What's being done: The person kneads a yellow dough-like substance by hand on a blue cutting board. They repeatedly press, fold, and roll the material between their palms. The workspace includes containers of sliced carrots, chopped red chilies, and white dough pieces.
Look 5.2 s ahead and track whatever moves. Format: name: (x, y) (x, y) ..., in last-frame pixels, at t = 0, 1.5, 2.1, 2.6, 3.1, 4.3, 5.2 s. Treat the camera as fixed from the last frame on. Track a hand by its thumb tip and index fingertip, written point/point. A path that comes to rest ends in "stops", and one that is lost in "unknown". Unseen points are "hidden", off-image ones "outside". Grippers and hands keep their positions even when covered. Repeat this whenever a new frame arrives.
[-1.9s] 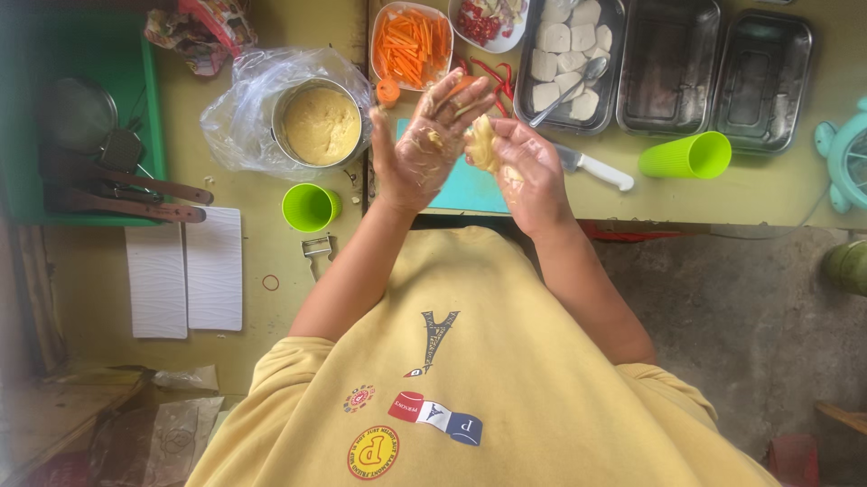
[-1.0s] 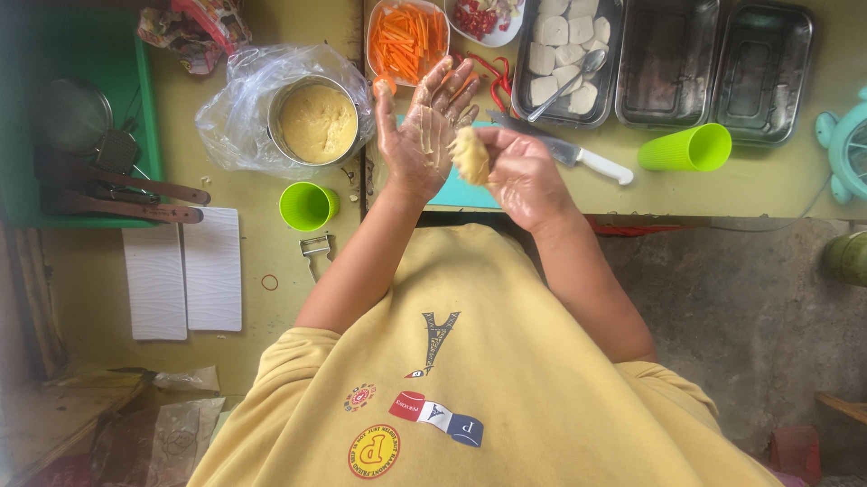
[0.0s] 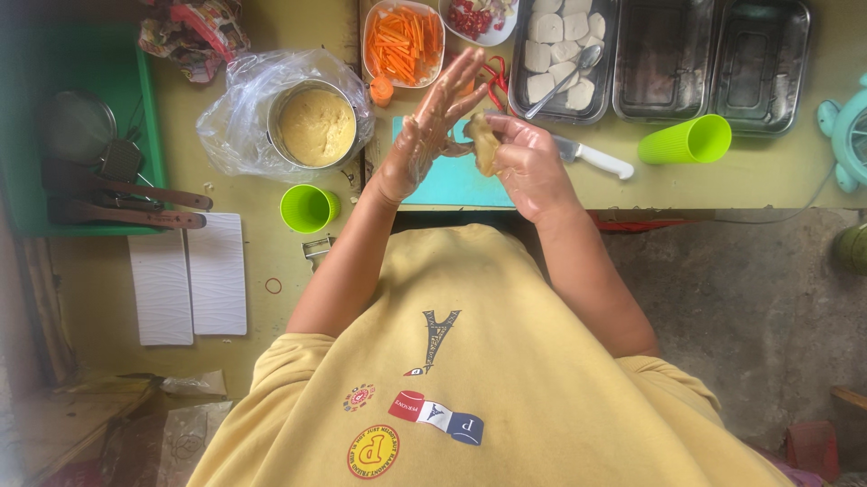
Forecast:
yellow dough lump: (484, 143) (478, 106) (463, 141) (482, 143) (469, 164) (406, 185) (296, 306)
left hand: (406, 120)/(464, 51) (478, 165)/(453, 95) (480, 171)/(436, 76) (466, 141)/(440, 108) (489, 164)/(460, 101) (427, 189)/(363, 138) (214, 318)/(174, 313)
right hand: (492, 147)/(479, 121) (574, 85)/(490, 72) (542, 107)/(466, 117) (504, 135)/(478, 129) (509, 133)/(473, 148) (431, 156)/(407, 168) (296, 269)/(282, 288)

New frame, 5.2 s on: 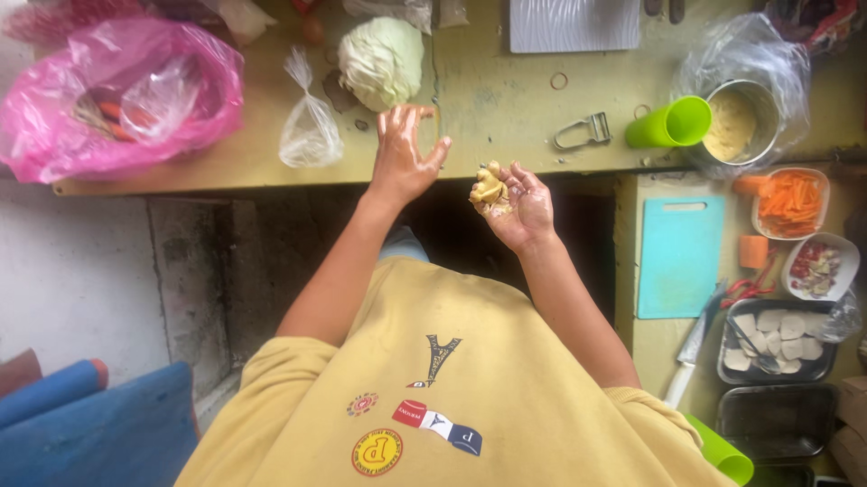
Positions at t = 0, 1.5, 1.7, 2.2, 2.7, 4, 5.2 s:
yellow dough lump: (488, 188) (457, 201) (458, 204) (456, 206) (458, 207) (469, 201) (535, 178)
brown and clear plastic flour bag: (390, 11) (317, 159) (294, 179) (290, 200) (290, 209) (285, 179) (371, 178)
left hand: (446, 142)/(430, 111) (274, 138)/(275, 140) (253, 183)/(269, 172) (277, 232)/(289, 219) (299, 253)/(300, 241) (300, 205)/(299, 199) (437, 75)/(443, 73)
right hand: (516, 165)/(494, 167) (475, 170)/(457, 180) (474, 172)/(460, 182) (472, 175)/(458, 186) (472, 177)/(463, 185) (486, 175)/(469, 183) (564, 154)/(543, 158)

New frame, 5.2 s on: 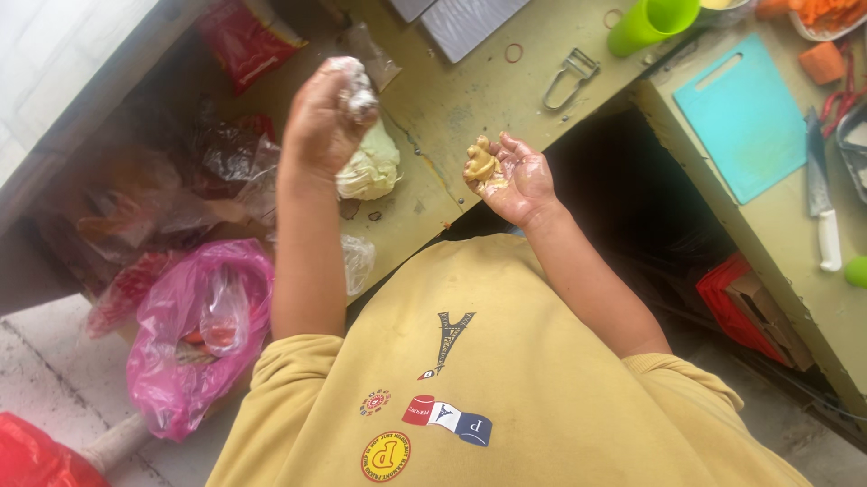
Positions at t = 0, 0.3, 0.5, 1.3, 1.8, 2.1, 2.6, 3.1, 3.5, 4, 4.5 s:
yellow dough lump: (480, 164) (551, 171) (586, 169) (715, 162) (718, 165) (720, 165) (734, 138) (729, 134) (726, 132) (721, 128) (694, 110)
left hand: (347, 74)/(354, 71) (567, 126)/(565, 120) (636, 141)/(638, 127) (657, 171)/(693, 132) (663, 167)/(687, 119) (675, 166)/(701, 118) (691, 160)/(718, 113) (623, 131)/(644, 95) (632, 126)/(659, 88) (686, 155)/(712, 98) (665, 67)/(730, 75)
right hand: (506, 135)/(485, 142) (564, 135)/(544, 127) (629, 134)/(613, 123) (751, 150)/(735, 146) (756, 152)/(737, 149) (763, 157)/(738, 145) (774, 138)/(751, 112) (642, 153)/(676, 109) (651, 141)/(672, 107) (705, 158)/(721, 134) (723, 151)/(704, 103)

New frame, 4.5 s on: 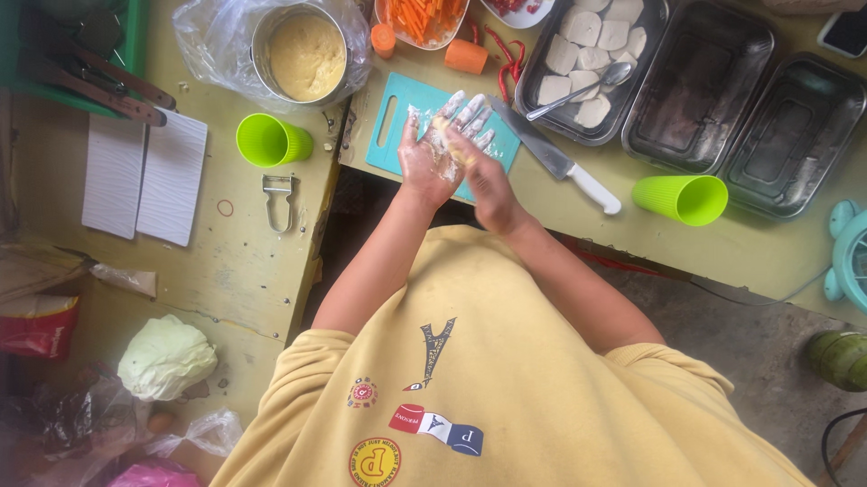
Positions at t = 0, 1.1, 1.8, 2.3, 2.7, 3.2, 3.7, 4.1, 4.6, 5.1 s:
yellow dough lump: (446, 137) (432, 139) (435, 145) (431, 143) (432, 154) (441, 145) (429, 150) (432, 146) (441, 152) (450, 160)
left hand: (410, 112)/(460, 95) (413, 112)/(455, 98) (410, 110)/(454, 95) (420, 120)/(454, 120) (392, 118)/(417, 129) (424, 113)/(451, 118) (400, 109)/(428, 109) (399, 105)/(432, 90) (408, 112)/(440, 100) (425, 118)/(472, 99)
right hand: (472, 166)/(445, 131) (431, 191)/(431, 137) (430, 203)/(439, 136) (417, 216)/(443, 135) (428, 211)/(459, 116) (425, 217)/(449, 129) (437, 215)/(475, 123) (438, 230)/(472, 145) (475, 187)/(519, 105) (455, 174)/(466, 110)

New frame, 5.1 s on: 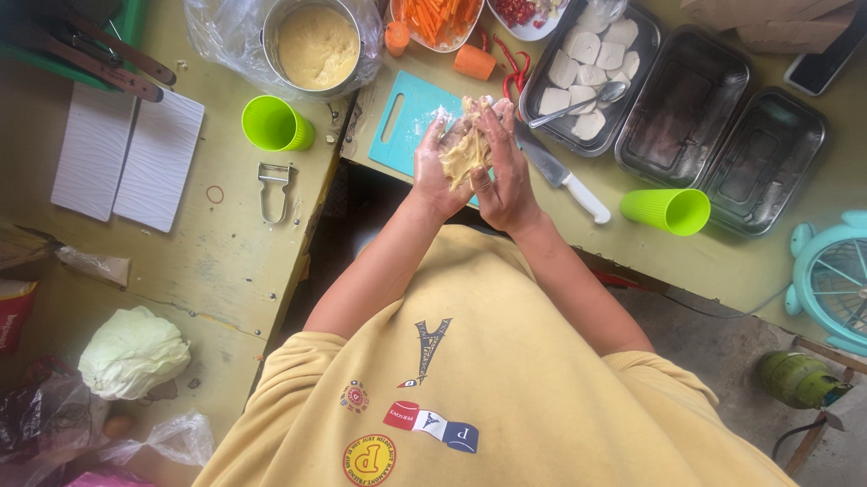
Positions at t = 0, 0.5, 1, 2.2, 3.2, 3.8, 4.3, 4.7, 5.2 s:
left hand: (439, 113)/(488, 99) (429, 104)/(477, 89) (430, 105)/(481, 91) (419, 98)/(468, 91) (416, 103)/(474, 88) (409, 100)/(476, 82) (403, 103)/(461, 82) stops
right hand: (473, 168)/(486, 107) (435, 203)/(441, 158) (447, 185)/(458, 145) (494, 178)/(503, 128) (502, 159)/(519, 98) (469, 183)/(504, 114) (478, 195)/(514, 122) (506, 174)/(507, 119) (462, 201)/(469, 147)

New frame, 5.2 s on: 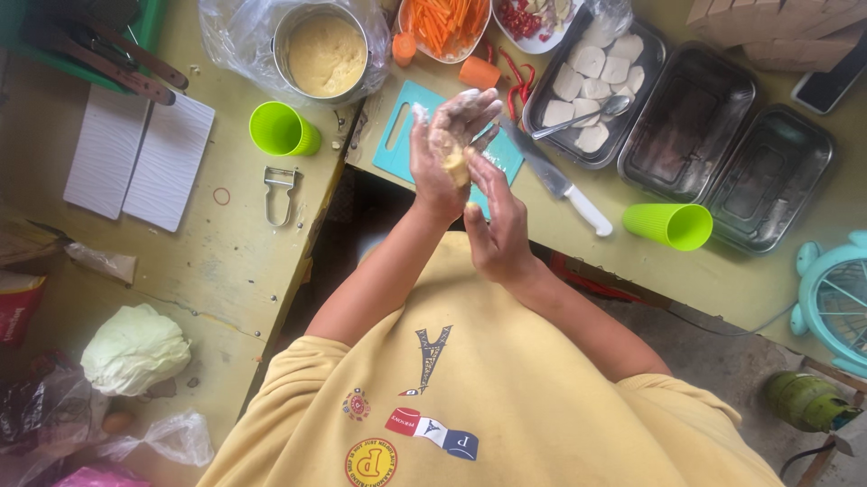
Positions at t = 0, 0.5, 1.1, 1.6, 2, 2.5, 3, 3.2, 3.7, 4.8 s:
yellow dough lump: (455, 164) (457, 157) (466, 165) (481, 192) (490, 191) hidden hidden hidden (480, 136) (459, 146)
left hand: (416, 108)/(474, 88) (421, 116)/(466, 91) (439, 140)/(463, 90) (474, 166)/(494, 86) (522, 208)/(523, 118) (511, 136)/(588, 96) (515, 91)/(619, 69) (525, 108)/(581, 88) (415, 70)/(491, 51) (413, 94)/(477, 72)
right hand: (468, 206)/(475, 153) (494, 180)/(483, 139) (553, 165)/(518, 136) (542, 150)/(501, 138) (544, 145)/(493, 129) (525, 137)/(472, 134) (525, 139)/(471, 130) (529, 136)/(475, 134) (529, 168)/(513, 109) (468, 191)/(489, 123)

